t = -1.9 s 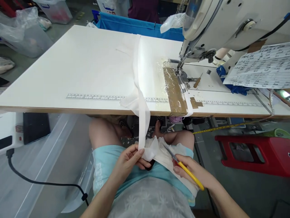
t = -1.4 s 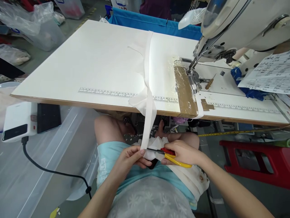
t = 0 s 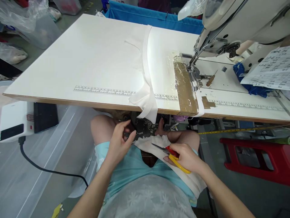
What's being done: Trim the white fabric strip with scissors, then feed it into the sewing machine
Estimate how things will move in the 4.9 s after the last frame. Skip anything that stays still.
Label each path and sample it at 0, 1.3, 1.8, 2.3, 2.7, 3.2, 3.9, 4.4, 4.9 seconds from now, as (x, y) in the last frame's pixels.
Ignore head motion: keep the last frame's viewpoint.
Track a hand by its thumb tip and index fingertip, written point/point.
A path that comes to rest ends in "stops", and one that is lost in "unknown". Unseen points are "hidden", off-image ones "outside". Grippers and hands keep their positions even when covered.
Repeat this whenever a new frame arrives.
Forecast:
red and yellow handled scissors: (171, 156) (179, 164) (175, 161) (173, 160) (171, 159) (254, 176) (189, 165) (167, 151) (166, 150)
long white fabric strip: (148, 91) (151, 105) (150, 106) (150, 106) (151, 106) (145, 108) (152, 103) stops
left hand: (138, 131)/(134, 122) (166, 150)/(161, 156) (162, 147)/(157, 154) (161, 149)/(156, 156) (166, 144)/(163, 145) (154, 82)/(153, 85) (151, 144)/(150, 148) (146, 144)/(147, 149) (147, 144)/(147, 151)
right hand: (164, 156)/(177, 156) (171, 169)/(182, 166) (167, 165)/(180, 163) (165, 161)/(179, 160) (166, 156)/(173, 158) (230, 166)/(226, 172) (181, 167)/(189, 170) (160, 155)/(173, 150) (159, 153)/(172, 151)

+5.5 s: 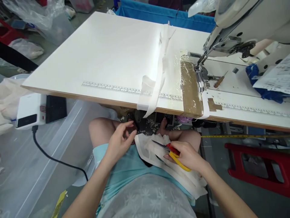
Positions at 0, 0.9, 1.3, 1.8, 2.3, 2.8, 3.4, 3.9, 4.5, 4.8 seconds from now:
red and yellow handled scissors: (172, 153) (185, 172) (186, 177) (175, 169) (172, 165) (171, 162) (175, 158) (188, 171) (289, 215) outside
long white fabric strip: (159, 85) (139, 105) (149, 104) (143, 105) (143, 104) (143, 104) (144, 101) (147, 96) (159, 100) (149, 119)
left hand: (138, 130)/(136, 124) (156, 164)/(156, 162) (167, 167)/(163, 169) (156, 159)/(153, 164) (155, 151)/(150, 158) (156, 152)/(152, 159) (160, 152)/(156, 156) (155, 63)/(152, 64) (161, 54)/(161, 61) (150, 124)/(147, 127)
right hand: (163, 155)/(177, 155) (174, 173)/(185, 174) (176, 182)/(185, 180) (166, 177)/(179, 172) (162, 170)/(178, 167) (161, 168)/(176, 164) (162, 162)/(173, 161) (175, 166)/(178, 168) (259, 196)/(249, 199) outside

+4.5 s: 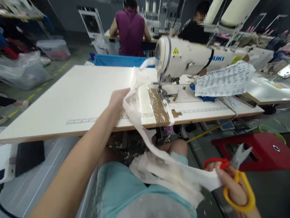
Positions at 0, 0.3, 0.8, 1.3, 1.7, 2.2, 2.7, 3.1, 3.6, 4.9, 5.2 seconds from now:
red and yellow handled scissors: (232, 173) (270, 207) (177, 180) (157, 167) (156, 167) (154, 165) (165, 168) (166, 171) (161, 172) (156, 169) (155, 169)
long white fabric strip: (136, 120) (132, 138) (142, 123) (141, 121) (141, 120) (142, 119) (142, 114) (119, 123) stops
left hand: (129, 90)/(131, 94) (132, 141)/(130, 145) (139, 165)/(140, 171) (136, 161)/(138, 169) (136, 160)/(138, 169) (136, 161)/(137, 171) (131, 141)/(133, 144) (134, 167)/(138, 164) (141, 163)/(141, 171) (140, 163)/(139, 173) (140, 149)/(140, 152)
right hand: (215, 167)/(215, 174) (244, 195)/(254, 205) (170, 185)/(178, 186) (149, 177)/(162, 168) (148, 172)/(163, 165) (146, 170)/(159, 165) (156, 169)/(169, 168) (157, 174)/(169, 173) (153, 180)/(164, 175) (149, 175)/(161, 170) (150, 168)/(157, 169)

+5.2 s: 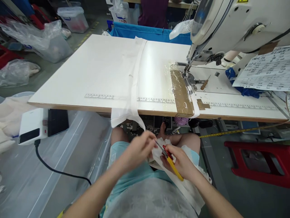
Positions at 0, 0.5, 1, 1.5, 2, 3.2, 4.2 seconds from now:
red and yellow handled scissors: (169, 159) (250, 169) (226, 183) (170, 155) (166, 154) (176, 159) (174, 157)
long white fabric strip: (133, 103) (127, 111) (147, 105) (146, 104) (148, 104) (146, 98) (119, 106)
left hand: (156, 136)/(155, 139) (138, 76)/(135, 83) (148, 144)/(148, 148) (145, 148)/(146, 153) (147, 147)/(148, 151) (137, 125)/(138, 128) (155, 149)/(153, 155)
right hand: (163, 156)/(171, 159) (230, 161)/(226, 171) (206, 176)/(212, 182) (162, 161)/(174, 157) (159, 156)/(170, 154) (167, 159)/(180, 160) (166, 163)/(177, 161)

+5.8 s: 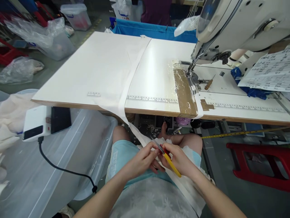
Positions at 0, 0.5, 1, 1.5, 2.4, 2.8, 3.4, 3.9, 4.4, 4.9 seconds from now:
red and yellow handled scissors: (167, 157) (236, 168) (238, 197) (172, 161) (168, 158) (164, 156) (175, 161) (185, 163) (177, 162) (172, 162)
long white fabric strip: (122, 103) (121, 109) (147, 103) (150, 103) (150, 103) (150, 102) (151, 96) (142, 104) stops
left hand: (159, 145)/(158, 151) (141, 73)/(131, 70) (143, 141)/(142, 147) (148, 151)/(148, 155) (148, 151)/(148, 157) (148, 151)/(148, 155) (145, 123)/(144, 120) (149, 151)/(152, 150) (157, 152)/(155, 158) (153, 149)/(152, 157)
right hand: (160, 155)/(168, 156) (217, 163)/(217, 167) (224, 189)/(231, 191) (164, 168)/(178, 163) (160, 160)/(173, 158) (157, 158)/(168, 155) (166, 161)/(180, 163) (174, 164)/(186, 167) (168, 166)/(179, 165) (163, 167)/(177, 164)

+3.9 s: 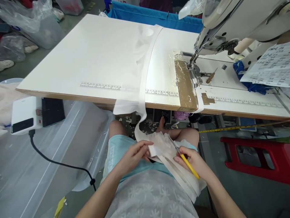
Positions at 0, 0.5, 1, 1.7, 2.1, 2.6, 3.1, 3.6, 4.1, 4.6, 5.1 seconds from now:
red and yellow handled scissors: (183, 156) (175, 155) (170, 155) (167, 153) (169, 153) (246, 168) (202, 162) (172, 157) (166, 154) (165, 152) (168, 154)
long white fabric strip: (141, 97) (141, 97) (141, 98) (141, 99) (141, 99) (138, 106) (144, 101) (153, 98) (154, 97) (154, 96) (155, 84)
left hand: (148, 145)/(151, 144) (156, 146)/(154, 151) (152, 143)/(150, 150) (151, 143)/(149, 151) (160, 135)/(158, 139) unknown
right hand: (172, 158)/(183, 160) (166, 159)/(177, 158) (161, 160)/(176, 157) (159, 156)/(174, 155) (162, 150)/(170, 152) (224, 162)/(223, 169) unknown

